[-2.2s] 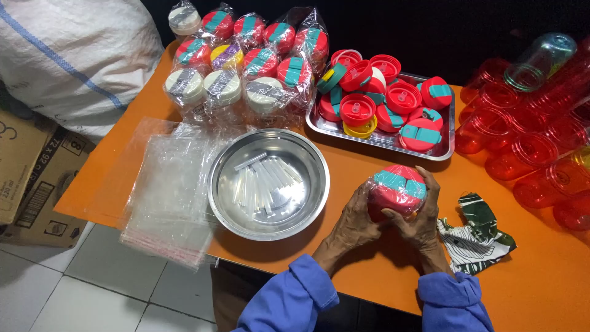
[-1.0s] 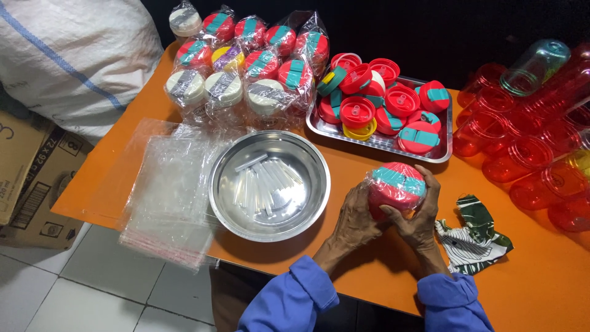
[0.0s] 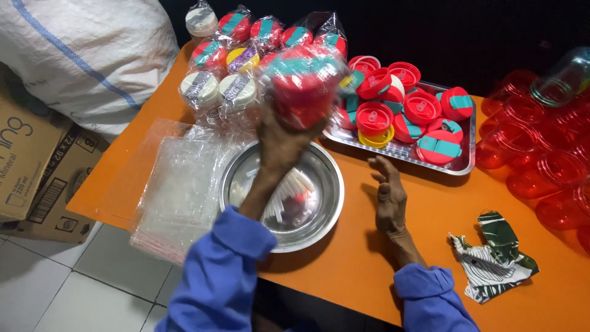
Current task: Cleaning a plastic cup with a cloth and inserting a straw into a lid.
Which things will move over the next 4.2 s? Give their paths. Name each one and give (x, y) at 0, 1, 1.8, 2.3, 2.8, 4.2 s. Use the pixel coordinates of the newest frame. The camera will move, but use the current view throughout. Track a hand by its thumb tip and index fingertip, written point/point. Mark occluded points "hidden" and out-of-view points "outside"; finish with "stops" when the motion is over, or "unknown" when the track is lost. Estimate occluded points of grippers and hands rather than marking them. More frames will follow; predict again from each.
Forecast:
plastic-wrapped red cup with red and teal lid: (302, 85) (228, 6) (233, 14) (233, 14) (232, 15) (243, 39)
left hand: (330, 119)/(283, 85) (251, 30)/(212, 12) (253, 39)/(218, 17) (255, 45)/(220, 18) (257, 42)/(207, 23) (297, 100)/(279, 77)
right hand: (385, 187)/(379, 155) (361, 176)/(357, 172) (356, 178)/(356, 173) (355, 178)/(356, 173) (354, 179)/(356, 173) (368, 169)/(360, 175)

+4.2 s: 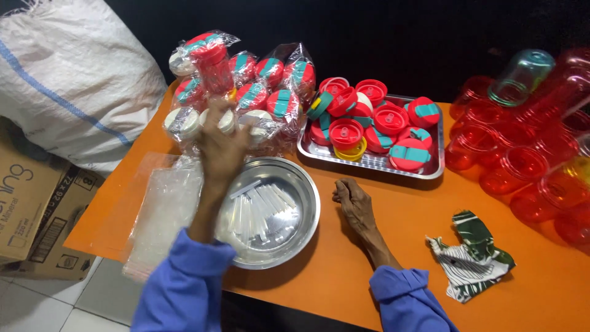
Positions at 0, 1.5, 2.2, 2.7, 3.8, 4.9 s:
red translucent plastic cup: (575, 226) (575, 226) outside outside (565, 255) (369, 214)
left hand: (259, 126)/(241, 108) (377, 215)/(373, 202) (405, 237)/(406, 227) (438, 240)/(440, 219) outside (397, 234)/(370, 198)
right hand: (340, 181)/(335, 187) (401, 219)/(396, 209) (582, 242)/outside (574, 234)/outside (562, 276)/outside (467, 275)/(466, 254)

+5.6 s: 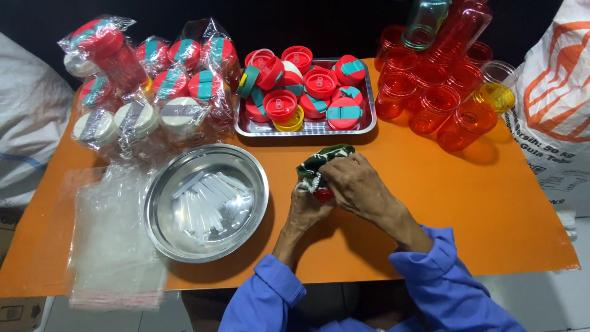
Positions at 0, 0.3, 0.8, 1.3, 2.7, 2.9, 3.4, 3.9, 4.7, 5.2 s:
red translucent plastic cup: (323, 189) (324, 173) (326, 170) (328, 170) (336, 174) (335, 178) (343, 188) (340, 175) (323, 207) (328, 213)
green and white patterned cloth: (321, 167) (324, 169) (318, 175) hidden hidden (328, 182) (328, 176) (328, 171) (311, 201) (318, 208)
left hand: (344, 192)/(327, 171) (333, 190)/(316, 161) (333, 188)/(317, 158) (330, 185)/(318, 160) (332, 184)/(329, 163) (332, 189)/(324, 163) (344, 202)/(333, 169) (331, 192)/(305, 155) (309, 184)/(312, 177) (311, 201)/(317, 180)
right hand: (327, 177)/(324, 178) (305, 189)/(323, 199) (293, 187)/(325, 201) (293, 187)/(322, 197) (306, 196)/(333, 200) (316, 211)/(342, 207) (322, 226)/(348, 218) (336, 184)/(336, 196) (308, 245)/(311, 197) (357, 237)/(325, 205)

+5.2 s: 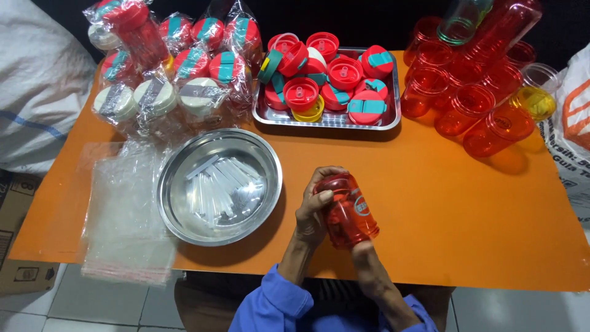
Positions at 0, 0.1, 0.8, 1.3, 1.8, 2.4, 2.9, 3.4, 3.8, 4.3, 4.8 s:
red translucent plastic cup: (347, 210) (348, 211) (350, 205) (345, 209) (343, 207) (340, 204) (342, 202) (324, 193) (333, 194) (337, 205) (339, 204)
green and white patterned cloth: (340, 205) (342, 203) (345, 196) (343, 205) (338, 198) (337, 196) (338, 194) (341, 229) (324, 217) (345, 179) (333, 170)
left hand: (331, 196)/(338, 175) (336, 190)/(334, 170) (336, 189)/(330, 181) (333, 197)/(335, 179) (330, 195)/(335, 179) (323, 188)/(339, 180) (337, 191)/(337, 184) (310, 176)/(327, 175) (313, 180)/(338, 178) (324, 190)/(339, 176) (331, 187)/(343, 177)
right hand: (376, 238)/(342, 202) (327, 257)/(338, 196) (317, 260)/(338, 193) (335, 257)/(327, 210) (393, 234)/(333, 205) (359, 248)/(316, 214) (358, 232)/(337, 230) (346, 227)/(341, 224) (330, 216)/(319, 203) (365, 168)/(352, 154) (343, 157)/(329, 172)

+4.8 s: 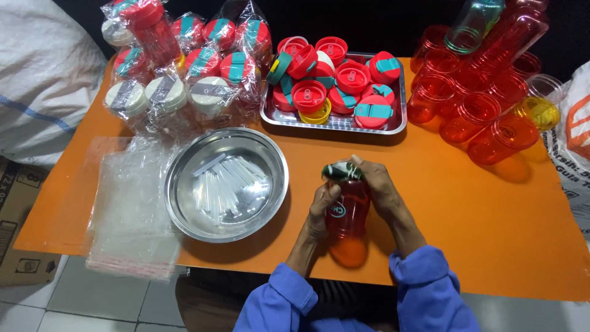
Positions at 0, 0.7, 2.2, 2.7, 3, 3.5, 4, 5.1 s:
red translucent plastic cup: (348, 205) (338, 187) (343, 181) (338, 175) (333, 180) (347, 179) (340, 177) (347, 174)
green and white patterned cloth: (342, 171) (347, 161) (340, 149) (346, 143) (334, 158) (343, 147) (354, 190) (372, 195)
left hand: (340, 188)/(352, 178) (337, 160)/(342, 159) (336, 161)/(342, 153) (333, 160)/(331, 157) (324, 160)/(337, 156) (339, 159)/(348, 150) (332, 159)/(329, 152) (341, 163)/(335, 156)
right hand: (353, 158)/(338, 173) (344, 176)/(342, 155) (353, 162)/(345, 143) (353, 157)/(341, 150) (338, 181)/(332, 158) (364, 151)/(343, 167) (355, 160)/(340, 187) (375, 179)/(354, 184)

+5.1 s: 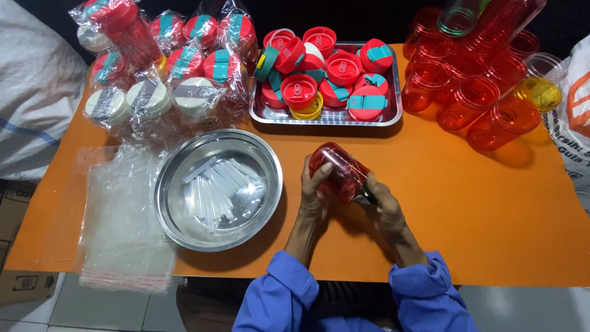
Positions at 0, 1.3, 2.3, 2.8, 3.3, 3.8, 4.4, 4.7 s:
red translucent plastic cup: (339, 173) (331, 171) (335, 171) (369, 163) (380, 157) (376, 153) stops
green and white patterned cloth: (366, 193) (432, 174) (440, 188) stops
left hand: (332, 162)/(326, 155) (312, 154)/(317, 154) (308, 155)/(329, 151) (340, 166)/(334, 155) (364, 183)/(354, 155) (362, 186)/(354, 156) (365, 186)/(352, 157) (354, 178)/(344, 156)
right hand: (368, 176)/(348, 183) (425, 180)/(430, 188) (324, 192)/(347, 146) (346, 169)/(386, 136) (357, 158)/(398, 130) (350, 161)/(398, 126) (377, 167)/(409, 127) (402, 170)/(410, 127)

